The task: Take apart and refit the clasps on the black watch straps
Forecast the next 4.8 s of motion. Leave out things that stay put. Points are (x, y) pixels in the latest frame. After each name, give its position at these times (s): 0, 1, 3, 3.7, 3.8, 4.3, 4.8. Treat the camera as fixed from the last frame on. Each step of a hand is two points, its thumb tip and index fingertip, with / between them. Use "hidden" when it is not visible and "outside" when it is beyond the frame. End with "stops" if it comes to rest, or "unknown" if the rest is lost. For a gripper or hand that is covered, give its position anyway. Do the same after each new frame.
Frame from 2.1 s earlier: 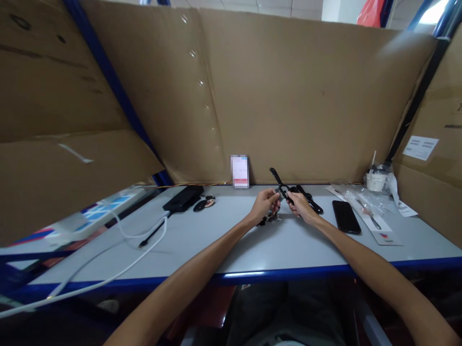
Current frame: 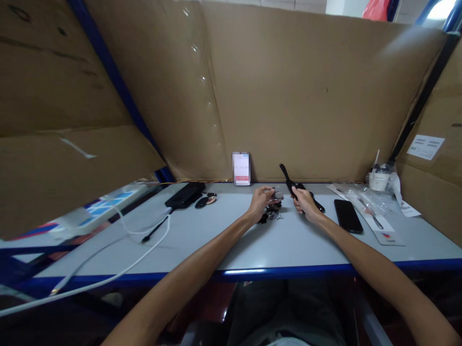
small square metal plate: (276, 192) (284, 191) hidden (288, 188) (286, 189) (293, 184) (291, 187)
left hand: (277, 188)/(272, 190) (284, 189)/(279, 193) (260, 209)/(263, 207) (274, 191)/(276, 189) (276, 192)/(278, 189) (255, 202)/(262, 198) (281, 205)/(273, 202)

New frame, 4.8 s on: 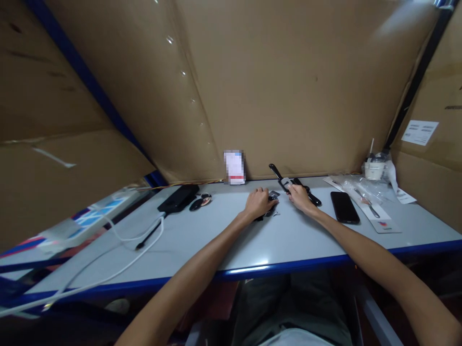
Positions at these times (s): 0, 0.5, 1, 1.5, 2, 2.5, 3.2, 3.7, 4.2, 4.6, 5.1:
black watch with strap: (286, 184) (286, 183) (278, 186) (275, 187) (275, 188) (275, 189) (275, 188) (277, 185) (282, 184) stops
small black clasp cover: hidden (273, 194) (276, 187) (277, 187) (277, 187) (277, 188) (277, 187) (279, 184) (283, 183) stops
left hand: (278, 200)/(269, 198) (274, 193)/(271, 194) (279, 184)/(271, 189) (278, 184)/(275, 191) (277, 182)/(274, 193) (276, 182)/(273, 192) (277, 182)/(272, 192) (264, 175)/(267, 186) (256, 198)/(255, 197) (256, 201)/(257, 200) (256, 199)/(260, 196)
right hand: (288, 184)/(287, 195) (289, 184)/(288, 194) (282, 188)/(281, 199) (277, 188)/(280, 199) (277, 186)/(280, 200) (277, 186)/(280, 201) (277, 186)/(280, 200) (282, 183)/(283, 197) unknown

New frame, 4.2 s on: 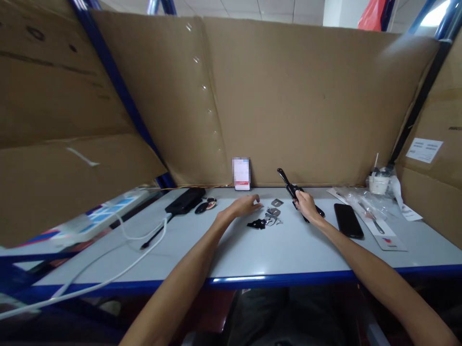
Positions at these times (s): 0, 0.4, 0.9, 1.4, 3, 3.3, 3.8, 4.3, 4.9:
black watch with strap: (287, 193) (290, 192) (289, 193) (289, 193) (280, 203) (280, 205) (279, 211) stops
left hand: (259, 206)/(258, 204) (259, 208)/(260, 207) (260, 207)/(263, 204) (263, 197)/(263, 200) (279, 200)/(280, 201) (280, 204)/(279, 203) (281, 202)/(281, 206) (280, 206)/(283, 208) (277, 203)/(284, 205)

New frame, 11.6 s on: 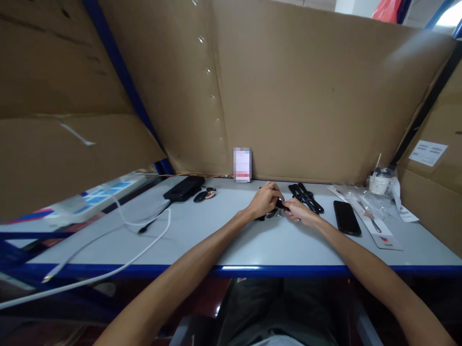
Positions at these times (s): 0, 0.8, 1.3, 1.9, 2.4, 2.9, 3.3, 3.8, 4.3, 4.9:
black watch with strap: (279, 204) (278, 204) (280, 204) (280, 205) (281, 205) (285, 196) (286, 205) (286, 204) (285, 204) (316, 183)
left hand: (273, 196)/(285, 200) (275, 196)/(281, 198) (282, 199)/(279, 200) (276, 196)/(280, 199) (280, 199)/(281, 201) (281, 194)/(281, 196) (285, 203)/(274, 210) (286, 205)/(273, 210) (284, 203)/(271, 208) (268, 183)/(268, 183)
right hand: (281, 201)/(283, 210) (278, 201)/(283, 209) (282, 202)/(283, 210) (280, 202)/(281, 211) (282, 204)/(283, 210) (287, 196)/(291, 206) (288, 206)/(297, 212) (287, 204)/(297, 211) (287, 204)/(296, 211) (318, 184)/(320, 193)

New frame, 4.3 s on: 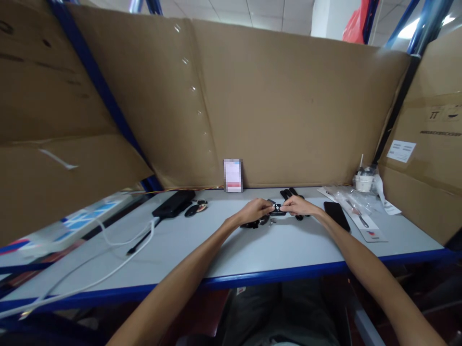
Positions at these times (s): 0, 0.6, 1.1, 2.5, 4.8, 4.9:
black watch with strap: (277, 209) (306, 185) (311, 197) hidden (308, 198) (308, 198)
black watch with strap: hidden (301, 200) (301, 200) (301, 197) hidden (277, 195)
left hand: (276, 208)/(264, 214) (259, 190)/(259, 190) (257, 197)/(259, 199) (265, 197)/(262, 199) (272, 194)/(270, 197) (265, 193)/(266, 194)
right hand: (279, 209)/(288, 214) (308, 187)/(311, 195) (310, 196)/(313, 197) (301, 203)/(303, 207) unknown

